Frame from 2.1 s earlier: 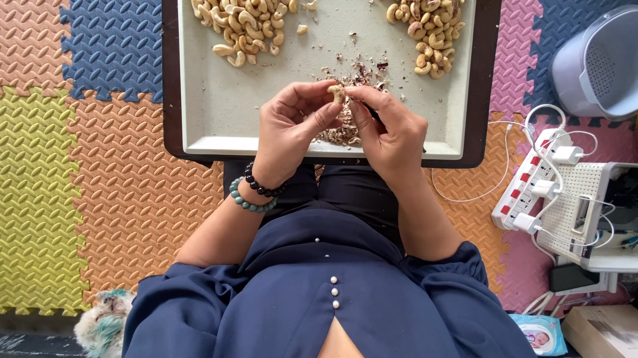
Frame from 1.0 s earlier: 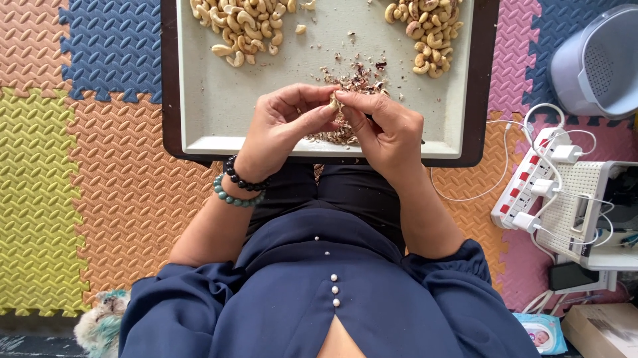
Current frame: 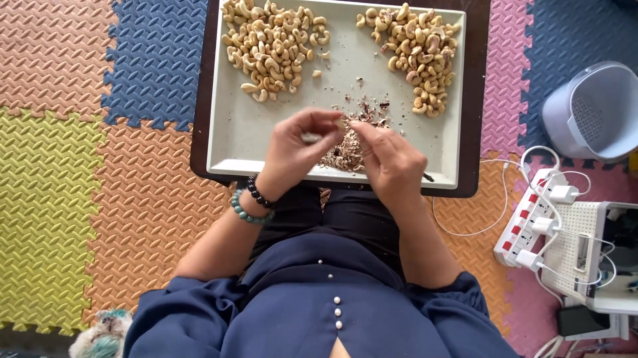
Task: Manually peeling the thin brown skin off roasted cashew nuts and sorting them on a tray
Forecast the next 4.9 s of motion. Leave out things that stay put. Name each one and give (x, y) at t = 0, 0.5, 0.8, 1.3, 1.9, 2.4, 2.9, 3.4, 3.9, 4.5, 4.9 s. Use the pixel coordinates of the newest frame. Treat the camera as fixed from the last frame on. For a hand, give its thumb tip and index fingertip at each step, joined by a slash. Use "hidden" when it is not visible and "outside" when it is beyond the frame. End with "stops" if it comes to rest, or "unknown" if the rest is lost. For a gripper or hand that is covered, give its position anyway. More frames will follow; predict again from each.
small black-handled peeling knife: (389, 153) (414, 153) (416, 152) (404, 147) (413, 155) (382, 158) (372, 153) (372, 152) (370, 149) (373, 146) (376, 151)
cashew nut: (344, 122) (334, 100) (329, 87) (319, 64) stops
cashew nut: hidden hidden hidden (361, 132) (354, 131) (347, 130) (338, 125) (339, 131) (341, 130) (342, 122) (343, 123)
left hand: (340, 129)/(337, 112) (334, 44)/(344, 39) (356, 19)/(349, 19) (354, 98)/(362, 88) (358, 135)/(356, 128) (346, 129)/(347, 119) (336, 127)/(337, 114) (336, 139)/(338, 121) (339, 139)/(341, 119) (332, 117)/(340, 111) (335, 124)/(346, 111)
right hand: (362, 134)/(355, 124) (388, 133)/(387, 118) (388, 133)/(387, 119) (387, 131)/(388, 106) (393, 136)/(391, 118) (365, 144)/(359, 129) (352, 142)/(345, 128) (349, 142)/(346, 124) (348, 140)/(346, 123) (353, 134)/(347, 120) (351, 141)/(346, 130)

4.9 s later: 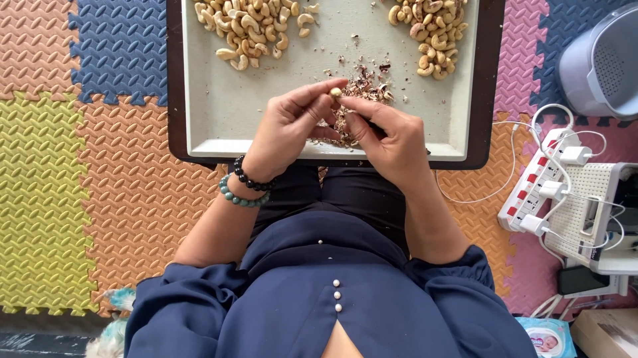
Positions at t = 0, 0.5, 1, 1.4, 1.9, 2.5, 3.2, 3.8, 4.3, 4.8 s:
small black-handled peeling knife: (375, 125) (376, 124) (377, 124) (376, 122) (375, 124) (387, 121) (412, 107) (420, 107) (392, 126) (390, 126)
cashew nut: hidden hidden hidden hidden hidden hidden hidden (375, 45) (347, 91) (346, 101)
left hand: (327, 94)/(339, 77) (334, 99)/(341, 77) (337, 105)/(341, 86) (335, 102)/(339, 81) (336, 106)/(339, 83) (340, 103)/(335, 82) (362, 3)/outside (380, 53)/(387, 39) (341, 94)/(344, 82) (346, 113)/(342, 93)
right hand: (345, 114)/(339, 101) (347, 108)/(343, 85) (344, 106)/(343, 86) (348, 105)/(344, 84) (347, 112)/(345, 89) (361, 103)/(351, 86) (398, 97)/(400, 78) (403, 97)/(407, 77) (359, 112)/(357, 91) (358, 109)/(354, 92)

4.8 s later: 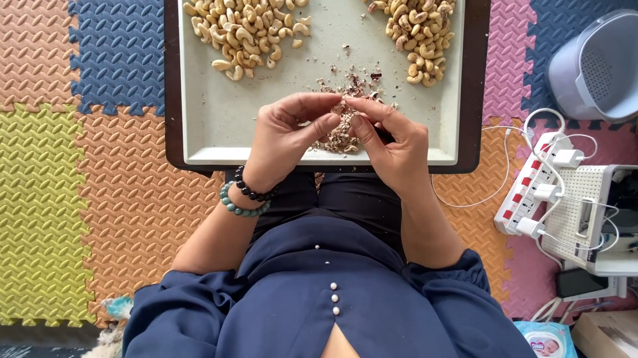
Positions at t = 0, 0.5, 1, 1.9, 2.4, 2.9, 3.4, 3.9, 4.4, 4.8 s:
small black-handled peeling knife: (382, 131) (375, 132) (370, 130) (368, 124) (374, 122) (372, 122) (378, 124) (382, 125) (362, 125) (363, 123)
cashew nut: (339, 107) (335, 107) (336, 112) (333, 102) (335, 105) (336, 99) (333, 108) (331, 111) (327, 95) (326, 96)
left hand: (339, 119)/(335, 99) (336, 120)/(335, 93) (338, 118)/(338, 101) (328, 109)/(332, 90) (329, 110)/(332, 99) (328, 107)/(332, 86) (326, 112)/(331, 100) (326, 117)/(329, 108) (325, 103)/(324, 80) (327, 107)/(323, 85)
right hand: (349, 115)/(346, 99) (348, 118)/(346, 97) (346, 119)/(341, 100) (345, 111)/(338, 92) (344, 109)/(333, 95) (347, 107)/(338, 91) (342, 111)/(335, 99) stops

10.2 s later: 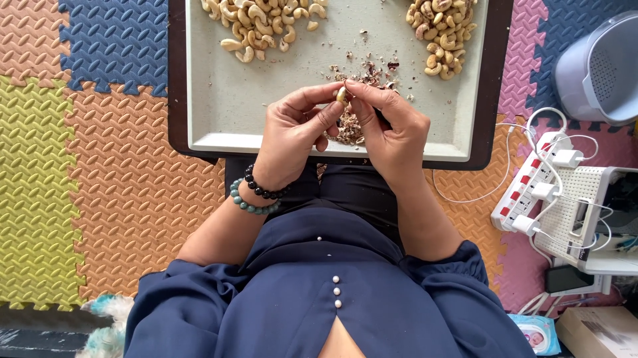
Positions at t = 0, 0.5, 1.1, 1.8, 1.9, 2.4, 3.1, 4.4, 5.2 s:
left hand: (338, 105)/(337, 86) (337, 102)/(337, 83) (331, 96)/(331, 73) (337, 102)/(337, 80) (337, 102)/(337, 79) (338, 103)/(337, 80) (333, 100)/(331, 77) (334, 101)/(334, 85) (336, 104)/(334, 85)

